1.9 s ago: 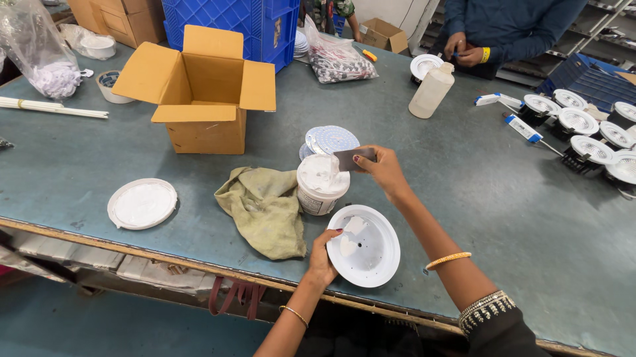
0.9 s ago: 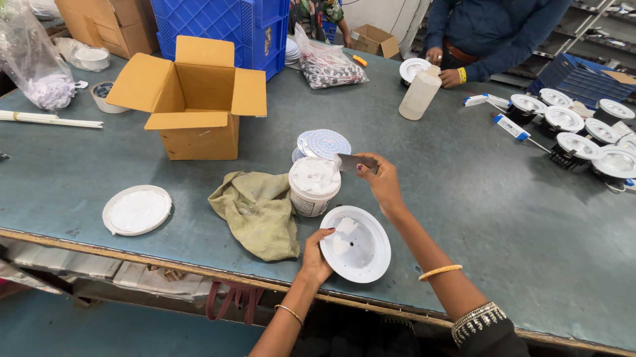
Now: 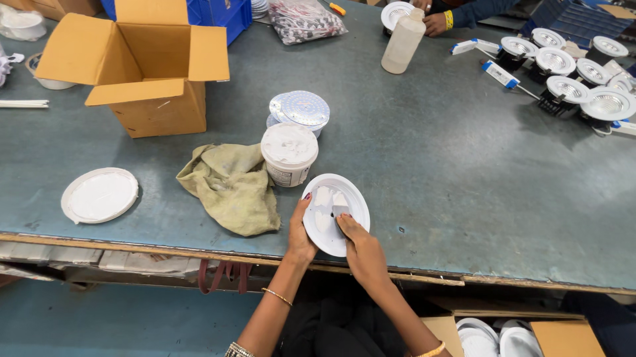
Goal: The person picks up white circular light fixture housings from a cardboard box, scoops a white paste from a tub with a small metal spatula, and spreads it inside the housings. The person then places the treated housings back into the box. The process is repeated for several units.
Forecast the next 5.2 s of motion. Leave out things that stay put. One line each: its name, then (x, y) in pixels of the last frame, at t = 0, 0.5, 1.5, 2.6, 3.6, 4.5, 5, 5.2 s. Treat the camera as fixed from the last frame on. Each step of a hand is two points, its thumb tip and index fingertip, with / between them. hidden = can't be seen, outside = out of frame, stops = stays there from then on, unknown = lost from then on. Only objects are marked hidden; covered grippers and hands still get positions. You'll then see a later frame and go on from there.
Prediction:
white round light housing: (335, 213) (358, 224) (363, 217) (368, 226) (371, 227) (374, 219) stops
small metal spatula: (341, 212) (365, 201) (354, 234) (367, 221) (375, 219) (336, 235) (358, 209) (359, 253)
left hand: (306, 198)/(318, 189) (338, 209)/(332, 189) (337, 191)/(336, 182) (338, 208)/(333, 191) (333, 210)/(329, 194) (326, 196)/(331, 187) (332, 195)/(333, 187) (333, 195)/(334, 186)
right hand: (349, 236)/(339, 215) (366, 198)/(367, 208) (374, 244)/(358, 233) (368, 223)/(359, 207) (369, 219)/(369, 212) (345, 253)/(333, 236) (363, 214)/(354, 203) (357, 250)/(348, 238)

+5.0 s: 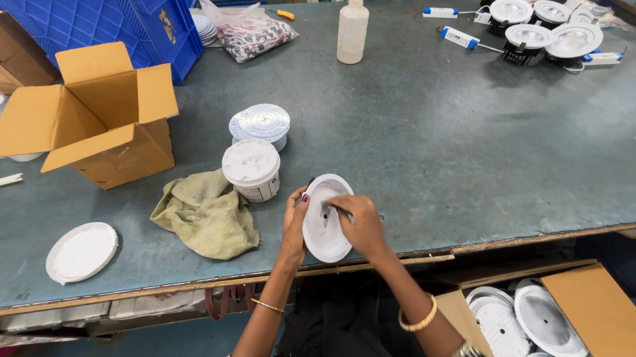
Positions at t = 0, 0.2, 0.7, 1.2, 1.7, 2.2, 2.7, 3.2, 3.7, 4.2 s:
white round light housing: (327, 217) (329, 215) (345, 204) (373, 191) stops
small metal spatula: (333, 206) (342, 249) (367, 228) (402, 207) (399, 208) (399, 206) (410, 195) (405, 181) (353, 183) (377, 216)
white paste tub: (252, 170) (252, 170) (252, 170) (252, 170) (253, 170) (215, 164) stops
round LED board: (263, 121) (263, 121) (263, 121) (263, 121) (263, 121) (263, 121) (254, 122) (335, 122) (344, 198) (348, 202)
left hand: (305, 198)/(308, 190) (306, 199)/(309, 189) (316, 188)/(321, 182) (316, 184)/(303, 178) (289, 176)/(283, 176) (266, 167)/(248, 171) (289, 112)/(242, 86) (315, 99)/(332, 99) (317, 192)/(349, 175) (316, 195)/(350, 179)
right hand: (339, 210)/(328, 202) (341, 247)/(328, 237) (364, 229)/(356, 217) (406, 204)/(402, 193) (405, 203)/(402, 192) (402, 202)/(400, 191) (416, 193)/(411, 181) (412, 179)/(405, 165) (359, 200)/(358, 169) (373, 214)/(365, 195)

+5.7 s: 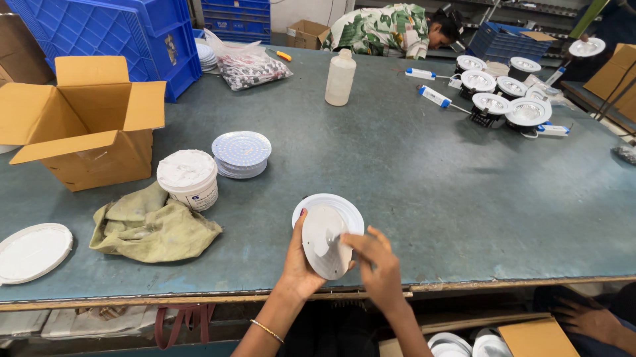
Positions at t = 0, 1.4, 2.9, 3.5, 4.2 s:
white round light housing: (335, 213) (335, 213) (335, 213) (335, 213) (326, 223)
small metal spatula: (344, 244) (359, 237) (336, 240) (322, 233) (436, 244)
round LED board: (326, 241) (327, 235) (320, 240) (322, 238) (331, 223)
left hand: (300, 213)/(334, 215) (312, 229)/(309, 201) (295, 220)/(325, 215) (304, 223)/(335, 219) (352, 239)/(344, 209)
right hand: (360, 250)/(343, 239) (353, 238)/(351, 230) (347, 251)/(335, 231) (329, 240)/(328, 219) (442, 245)/(439, 239)

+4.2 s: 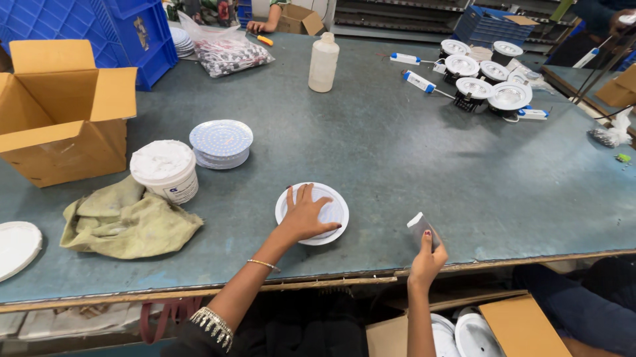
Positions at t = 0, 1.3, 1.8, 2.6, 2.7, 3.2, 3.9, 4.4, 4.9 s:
white round light housing: (312, 213) (536, 198) stops
small metal spatula: (422, 231) outside outside outside (502, 349) (392, 249) (355, 234) (350, 229) (329, 216)
round LED board: (318, 213) (537, 196) stops
white round light housing: hidden (489, 341) (478, 355) outside (419, 344) (323, 272) (288, 263) (281, 259) (261, 230)
left hand: (339, 228)/(331, 198) (476, 350)/(484, 347) (463, 356)/outside (396, 323)/(388, 332) (379, 309)/(373, 320) (267, 251)/(285, 247) (231, 244)/(258, 237) (228, 274)/(251, 233) (212, 213)/(244, 206)
right hand: (427, 232)/(425, 226) outside outside outside outside/(512, 348) (403, 257)/(394, 247) (366, 238)/(361, 231) (361, 234)/(357, 229) (340, 217)/(337, 211)

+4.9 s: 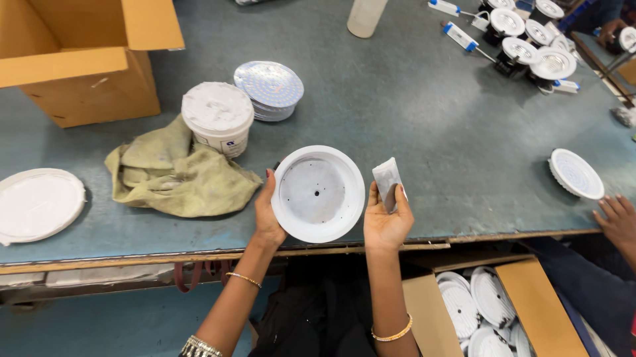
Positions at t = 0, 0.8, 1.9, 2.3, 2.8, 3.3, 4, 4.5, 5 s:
small metal spatula: (388, 183) (350, 129) (237, 85) (285, 93) (307, 174) (320, 194) (335, 180) (321, 209) (343, 198)
left hand: (268, 172)/(298, 166) (275, 178)/(301, 176) (274, 169)/(300, 167) (273, 169)/(302, 166) (273, 172)/(301, 167) (273, 174)/(297, 168) (315, 174)/(321, 162) (313, 163)/(323, 157) (316, 165)/(322, 157)
right hand: (402, 186)/(396, 180) (358, 130)/(355, 121) (235, 81)/(228, 77) (290, 86)/(283, 82) (318, 193)/(309, 173) (332, 207)/(324, 194) (334, 181)/(331, 163) (337, 225)/(317, 216) (347, 204)/(339, 189)

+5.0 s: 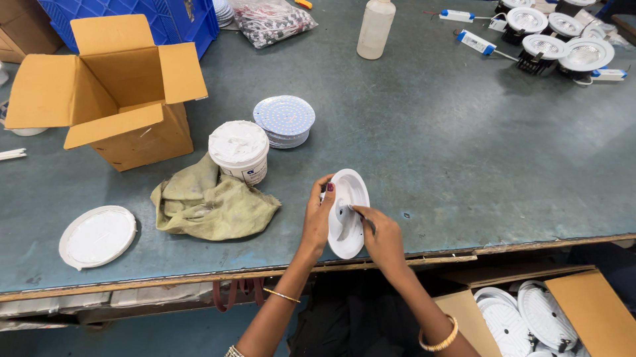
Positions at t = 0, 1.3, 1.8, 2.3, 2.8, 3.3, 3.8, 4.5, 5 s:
small metal spatula: (361, 216) (353, 202) (365, 227) (360, 215) (361, 207) (354, 229) (351, 244) (357, 233) (367, 225)
white round light housing: (347, 213) (343, 223) (345, 228) (352, 232) (350, 226) (350, 218) (353, 217) (351, 218) (354, 208)
left hand: (330, 187)/(336, 178) (326, 208)/(329, 192) (330, 220)/(330, 200) (344, 230)/(342, 206) (337, 215)/(340, 196) (330, 196)/(337, 186) (336, 196)/(340, 185) (330, 198)/(336, 187) (325, 173)/(344, 177)
right hand: (366, 221)/(356, 207) (360, 206)/(357, 194) (364, 228)/(366, 223) (355, 216)/(357, 203) (356, 209)/(356, 194) (366, 240)/(353, 223) (360, 253)/(350, 240) (358, 238)/(348, 222) (390, 234)/(368, 224)

